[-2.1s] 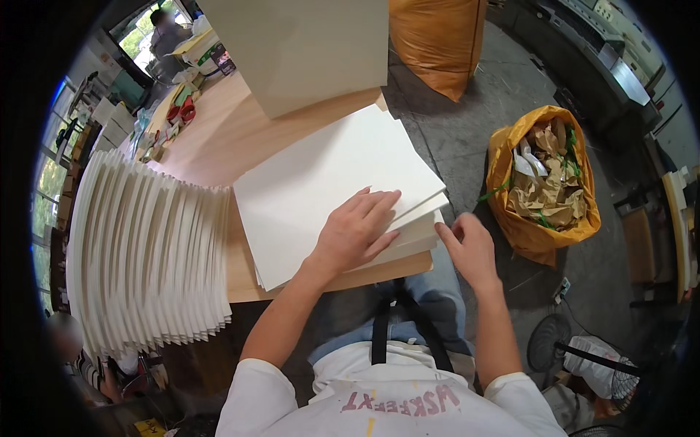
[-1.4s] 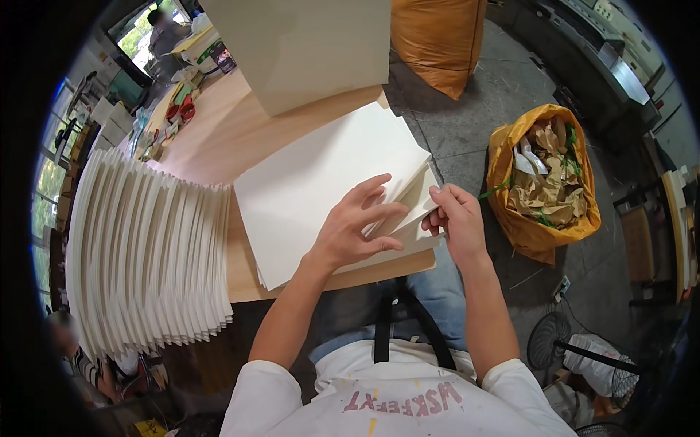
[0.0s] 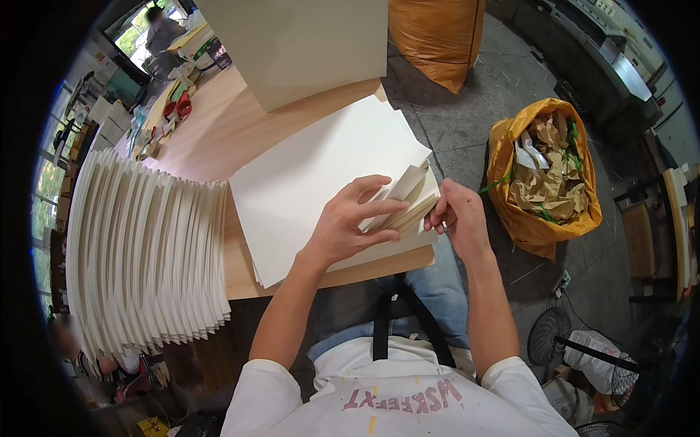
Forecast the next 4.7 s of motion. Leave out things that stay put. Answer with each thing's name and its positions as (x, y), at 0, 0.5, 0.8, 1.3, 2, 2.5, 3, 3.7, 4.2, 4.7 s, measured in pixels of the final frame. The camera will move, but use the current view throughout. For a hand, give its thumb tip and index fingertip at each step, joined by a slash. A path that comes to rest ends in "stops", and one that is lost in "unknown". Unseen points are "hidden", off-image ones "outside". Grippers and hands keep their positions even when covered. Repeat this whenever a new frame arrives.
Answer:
left hand: (397, 235)/(407, 205) (399, 237)/(405, 207) (394, 230)/(407, 205) (398, 237)/(405, 210) (388, 240)/(411, 196) (392, 221)/(395, 177) (387, 217)/(409, 207) (397, 231)/(407, 207) (389, 224)/(402, 211) (397, 228)/(411, 205)
right hand: (445, 181)/(440, 211) (431, 182)/(439, 207) (443, 181)/(444, 208) (431, 180)/(440, 205) (413, 249)/(400, 231) (436, 220)/(458, 230) (425, 190)/(435, 214) (434, 190)/(438, 213) stops

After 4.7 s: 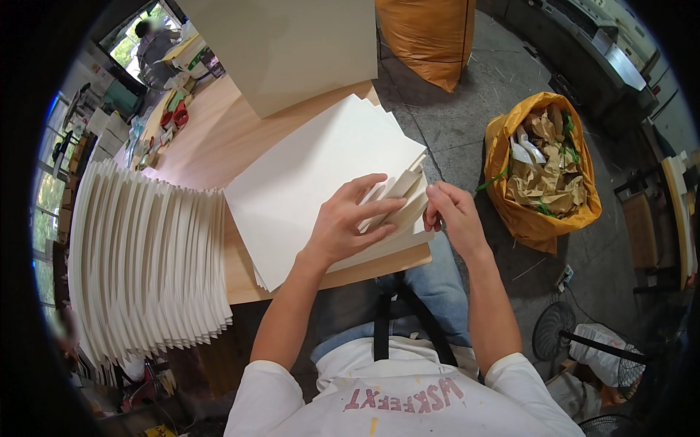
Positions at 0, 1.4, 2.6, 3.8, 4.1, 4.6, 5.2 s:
batch of white paper sheets: (316, 181) (316, 181) (344, 202) hidden hidden hidden (52, 259)
left hand: (392, 227)/(405, 204) (397, 235)/(403, 207) (344, 314)/(318, 291) unknown
right hand: (424, 189)/(429, 213) (433, 196)/(436, 213) (400, 247)/(399, 227) (400, 237)/(395, 214) (400, 237)/(396, 215) (399, 241)/(393, 217) (273, 407)/(324, 377)

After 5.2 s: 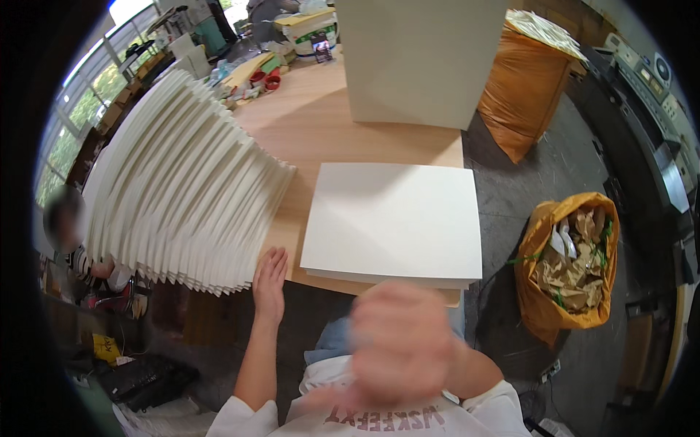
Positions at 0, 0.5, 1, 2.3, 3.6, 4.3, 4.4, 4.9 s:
left hand: (266, 259)/(274, 248) (307, 254)/(303, 238) (292, 252)/(298, 237) (429, 274)/(437, 251) (426, 274)/(433, 249) (429, 268)/(438, 240) (428, 266)/(438, 239) (427, 272)/(438, 245)
right hand: (315, 379)/(375, 365) outside (500, 270)/(489, 265) (480, 234)/(480, 258) (479, 231)/(477, 259) (473, 233)/(475, 259) (468, 233)/(471, 258) (491, 241)/(485, 266)

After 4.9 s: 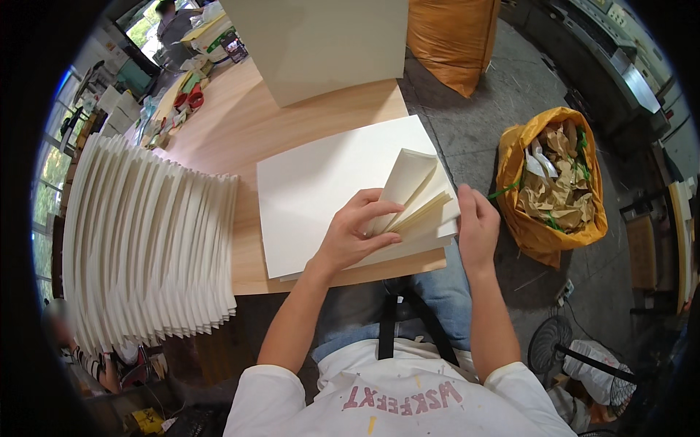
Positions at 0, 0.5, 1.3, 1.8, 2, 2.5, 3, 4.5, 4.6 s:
left hand: (401, 241)/(403, 209) (408, 252)/(426, 216) (409, 236)/(421, 198) (397, 224)/(415, 212) (401, 230)/(412, 214) (406, 243)/(409, 211) (391, 216)/(408, 196) (398, 225)/(411, 204) (400, 229)/(412, 208)
right hand: (461, 187)/(462, 216) (414, 258)/(411, 234) (461, 226)/(474, 228) (440, 185)/(453, 208) (434, 186)/(446, 207) (442, 179)/(445, 208) (428, 189)/(441, 211) (436, 185)/(443, 209) (438, 184)/(444, 208)

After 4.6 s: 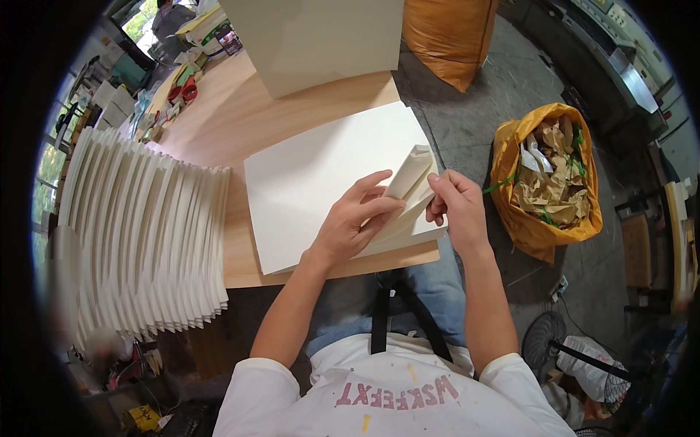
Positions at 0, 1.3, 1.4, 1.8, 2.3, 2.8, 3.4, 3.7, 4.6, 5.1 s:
left hand: (392, 220)/(404, 199) (403, 225)/(415, 193) (404, 223)/(415, 192) (393, 219)/(416, 207) (407, 236)/(413, 205) (392, 215)/(413, 194) (403, 232)/(410, 200) (395, 214)/(411, 194) (399, 221)/(412, 204) (402, 230)/(415, 206)
right hand: (430, 174)/(437, 199) (432, 229)/(436, 218) (446, 221)/(458, 223) (429, 195)/(448, 210) (438, 180)/(442, 204) (428, 189)/(438, 209) (440, 175)/(439, 207) (426, 186)/(434, 208) (435, 181)/(438, 205) (425, 228)/(430, 221)

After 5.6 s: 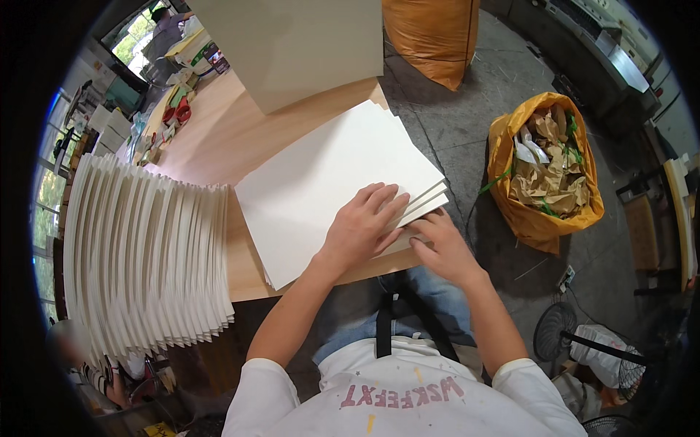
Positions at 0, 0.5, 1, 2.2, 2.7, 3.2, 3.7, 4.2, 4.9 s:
left hand: (398, 229)/(408, 195) (393, 221)/(416, 197) (402, 230)/(410, 206) (403, 234)/(408, 209) (393, 219)/(412, 199) (402, 234)/(410, 207) (394, 223)/(408, 209) (400, 234)/(411, 210) (319, 255)/(317, 222)
right hand: (417, 240)/(411, 226) (429, 202)/(446, 213) (428, 190)/(435, 214) (427, 188)/(431, 213) (418, 197)/(428, 214) (427, 189)/(431, 213) (428, 191)/(432, 215) (450, 201)/(452, 214) (395, 257)/(400, 232)

